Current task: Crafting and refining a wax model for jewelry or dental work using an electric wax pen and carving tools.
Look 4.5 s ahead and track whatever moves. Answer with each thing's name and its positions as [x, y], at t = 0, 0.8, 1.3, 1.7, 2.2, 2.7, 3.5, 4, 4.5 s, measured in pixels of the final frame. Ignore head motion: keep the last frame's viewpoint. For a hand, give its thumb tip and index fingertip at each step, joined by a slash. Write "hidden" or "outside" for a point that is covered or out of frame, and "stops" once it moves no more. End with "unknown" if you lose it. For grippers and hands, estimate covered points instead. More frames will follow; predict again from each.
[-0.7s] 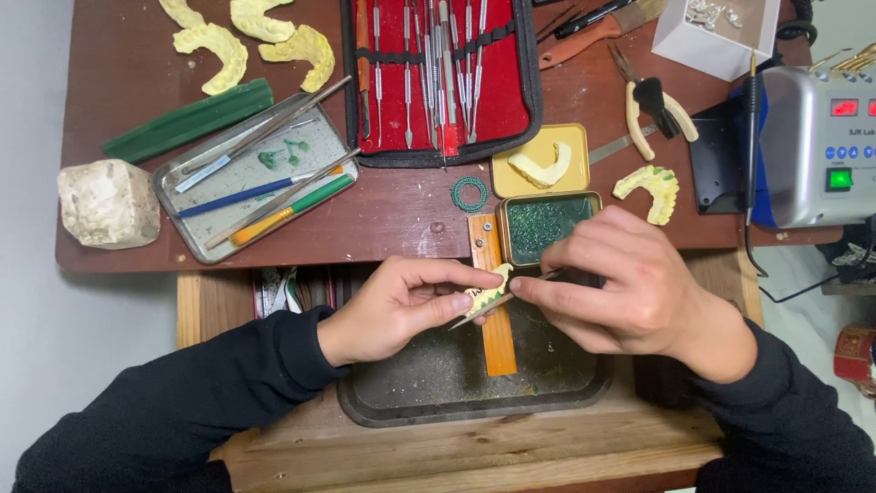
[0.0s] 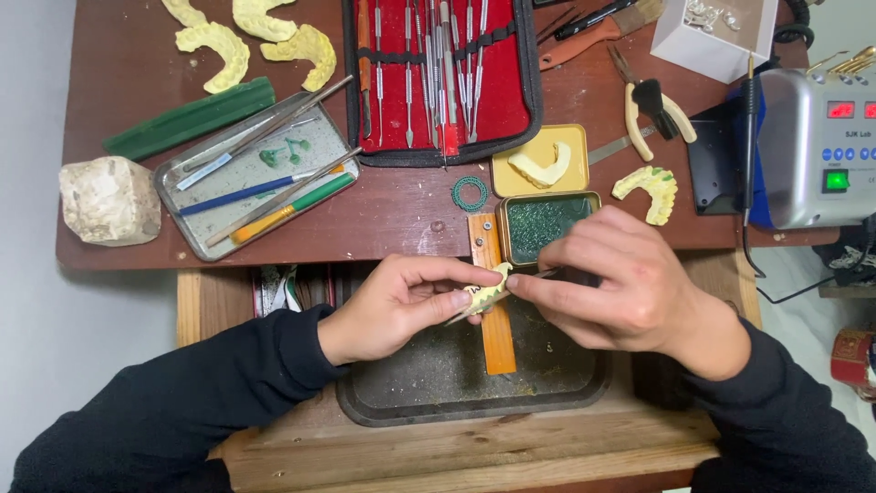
pale yellow dental cast: [487, 293] [488, 292] [487, 290] [485, 291] [463, 264] [472, 282] [479, 311] [477, 306] [476, 298]
slim metal carving tool: [498, 299] [506, 296] [505, 296] [499, 297] [531, 271] [564, 286] [553, 289] [562, 272] [554, 265]
green wax teeth pattern: [490, 300] [490, 301] [488, 302] [485, 308] [475, 281] [487, 296] [496, 323] [492, 321] [497, 311]
left hand: [469, 302]/[496, 280] [471, 304]/[495, 283] [471, 304]/[495, 283] [469, 304]/[495, 284] [463, 304]/[465, 217] [470, 326]/[465, 249] [476, 349]/[481, 291] [475, 345]/[478, 269] [477, 334]/[473, 270]
right hand: [530, 295]/[516, 281] [539, 293]/[521, 279] [536, 295]/[520, 279] [527, 297]/[512, 281] [570, 258]/[556, 251] [525, 318]/[518, 287] [496, 339]/[500, 320] [504, 326]/[504, 309] [499, 329]/[500, 302]

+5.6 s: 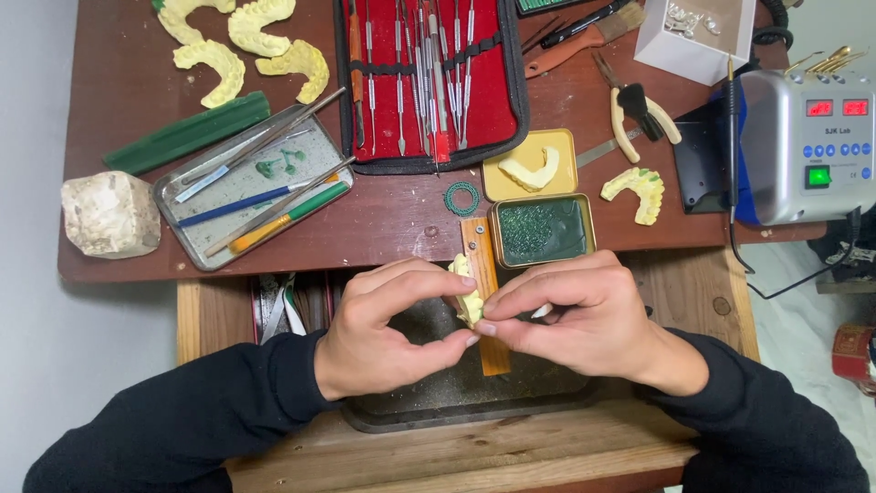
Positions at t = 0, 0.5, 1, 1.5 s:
pale yellow dental cast: [467, 294] [467, 294] [416, 213] [404, 209]
slim metal carving tool: [543, 311] [549, 301] [603, 209] [613, 210]
left hand: [470, 324]/[475, 286] [470, 325]/[474, 280] [423, 241]/[414, 204] [424, 238]/[419, 242]
right hand: [481, 322]/[487, 324] [487, 322]/[493, 321] [537, 290]/[536, 266] [543, 293]/[545, 266]

